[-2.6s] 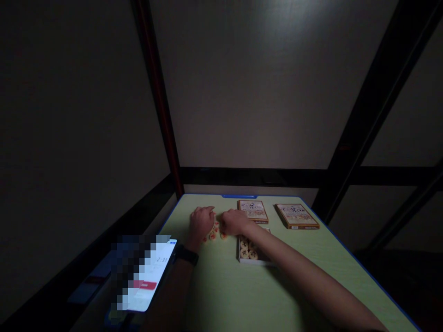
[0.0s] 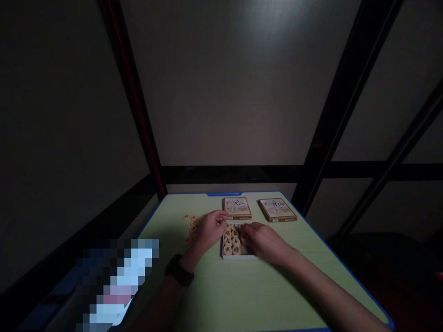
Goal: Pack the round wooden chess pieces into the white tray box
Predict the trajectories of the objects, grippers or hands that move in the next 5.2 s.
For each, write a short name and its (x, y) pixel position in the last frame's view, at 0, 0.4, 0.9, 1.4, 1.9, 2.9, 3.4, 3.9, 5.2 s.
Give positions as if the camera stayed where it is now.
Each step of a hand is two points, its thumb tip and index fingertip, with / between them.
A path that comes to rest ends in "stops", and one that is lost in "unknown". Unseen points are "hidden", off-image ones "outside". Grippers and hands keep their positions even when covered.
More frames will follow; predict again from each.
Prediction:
round wooden chess piece with red character: (207, 218) (207, 218) (207, 218) (207, 218) (207, 218) (207, 218) (202, 212) (223, 223) (234, 225)
round wooden chess piece with red character: hidden hidden hidden hidden hidden (190, 218) hidden hidden (229, 226)
left hand: (223, 222)/(228, 215) (222, 224)/(229, 221) (224, 226)/(230, 222) (225, 225)/(230, 222) (216, 218)/(222, 214) (186, 218)/(192, 219) (194, 224)/(195, 220) (198, 227)/(198, 221) (231, 234)/(231, 223)
right hand: (245, 239)/(239, 233) (246, 240)/(242, 235) (246, 237)/(243, 236) (247, 236)/(243, 235) (247, 234)/(245, 232) (227, 216)/(220, 217) (211, 217)/(206, 218) (225, 225)/(219, 220) (234, 230)/(230, 224)

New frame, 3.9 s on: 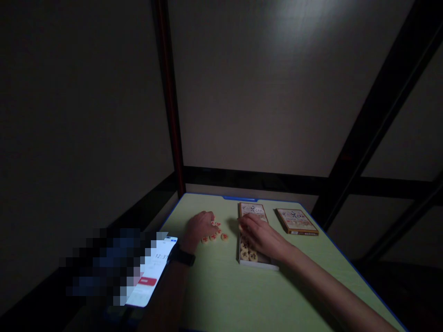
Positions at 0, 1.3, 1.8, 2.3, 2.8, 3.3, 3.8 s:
round wooden chess piece with red character: (241, 227) (253, 231) stops
left hand: (213, 228)/(213, 222) (249, 239)/(248, 229) (252, 233)/(252, 230) (253, 228)/(254, 233) (253, 226)/(253, 230) (253, 228)/(252, 227) (253, 233)/(252, 225)
right hand: (243, 229)/(236, 224) (252, 236)/(248, 229) (249, 241)/(250, 232) (250, 239)/(248, 229) stops

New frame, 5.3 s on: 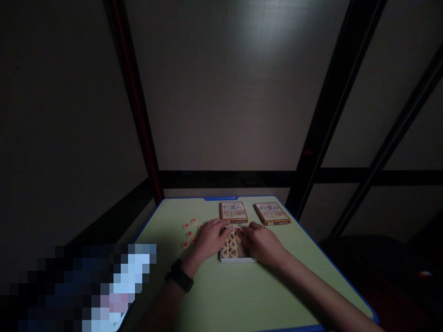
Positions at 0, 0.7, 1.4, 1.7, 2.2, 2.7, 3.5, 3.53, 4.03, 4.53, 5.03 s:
left hand: (229, 228)/(230, 226) (229, 228)/(230, 229) (228, 227)/(228, 227) (212, 214)/(214, 217) (186, 250)/(191, 224) (195, 217)/(196, 222) (203, 229)/(207, 232) (202, 231)/(207, 232) (197, 236)/(206, 236) (201, 234)/(203, 238) (201, 229)/(202, 231)
right hand: (247, 238)/(244, 237) (248, 236)/(246, 236) (247, 236)/(245, 235) (248, 239)/(246, 237) (253, 232)/(253, 232) (253, 234)/(251, 234) stops

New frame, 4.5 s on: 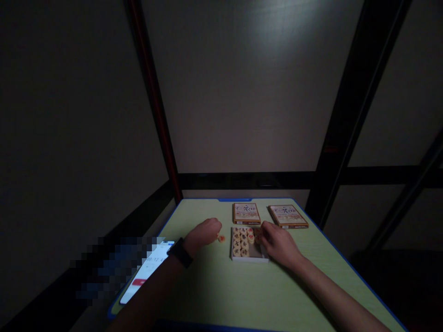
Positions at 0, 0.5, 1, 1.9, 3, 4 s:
left hand: (214, 233)/(217, 236) (214, 227)/(215, 230) (217, 230)/(217, 231) (216, 229)/(220, 229) (219, 228)/(222, 226) (219, 224)/(221, 220)
right hand: (263, 236)/(262, 236) (262, 236)/(262, 237) (263, 236)/(262, 237) (267, 232)/(264, 230) (259, 239)/(259, 240) (260, 249)/(255, 245)

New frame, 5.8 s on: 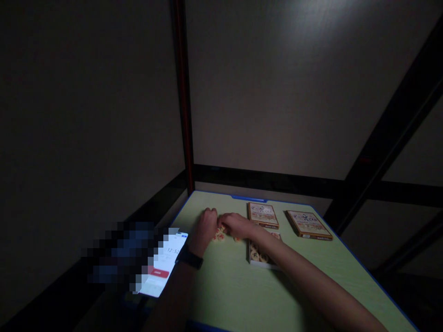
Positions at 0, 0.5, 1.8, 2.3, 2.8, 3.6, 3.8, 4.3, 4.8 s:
round wooden chess piece with red character: (222, 226) (269, 228) (266, 237) (265, 237) (272, 239) (270, 241) (270, 240) hidden hidden
round wooden chess piece with red character: hidden (232, 228) (261, 236) (261, 237) (272, 243) (270, 244) (270, 244) hidden hidden
left hand: (214, 217)/(216, 219) (232, 231)/(234, 230) (263, 239)/(260, 230) (264, 239)/(258, 229) (257, 227)/(252, 225) (253, 228)/(253, 227) (253, 228)/(253, 227) (223, 212)/(226, 212) (216, 216)/(221, 217)
right hand: (227, 230)/(220, 231) (271, 229)/(262, 225) (261, 246)/(262, 235) (262, 245)/(261, 231) (281, 243)/(277, 238) (278, 248)/(273, 241) (276, 244)/(273, 240) (274, 239)/(269, 234) (229, 232)/(228, 229)

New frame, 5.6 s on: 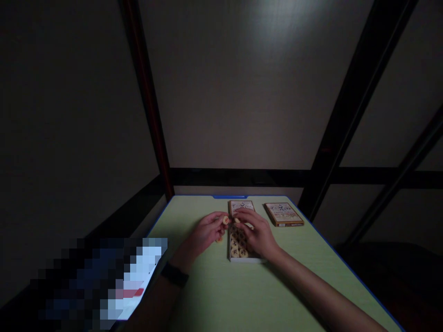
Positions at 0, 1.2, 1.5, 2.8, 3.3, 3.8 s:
round wooden chess piece with red character: (237, 221) (235, 227) (251, 235) (253, 235) (249, 237) hidden
round wooden chess piece with red character: (226, 220) (232, 228) (251, 239) (253, 238) (249, 240) hidden
left hand: (226, 219)/(228, 216) (234, 227)/(233, 221) (231, 220)/(228, 218) (231, 223)/(230, 223) (223, 218)/(220, 217) (203, 239)/(204, 230)
right hand: (238, 222)/(232, 218) (235, 231)/(232, 222) (259, 238)/(253, 235) (259, 244)/(252, 240) (257, 243)/(251, 240) (237, 236)/(235, 236)

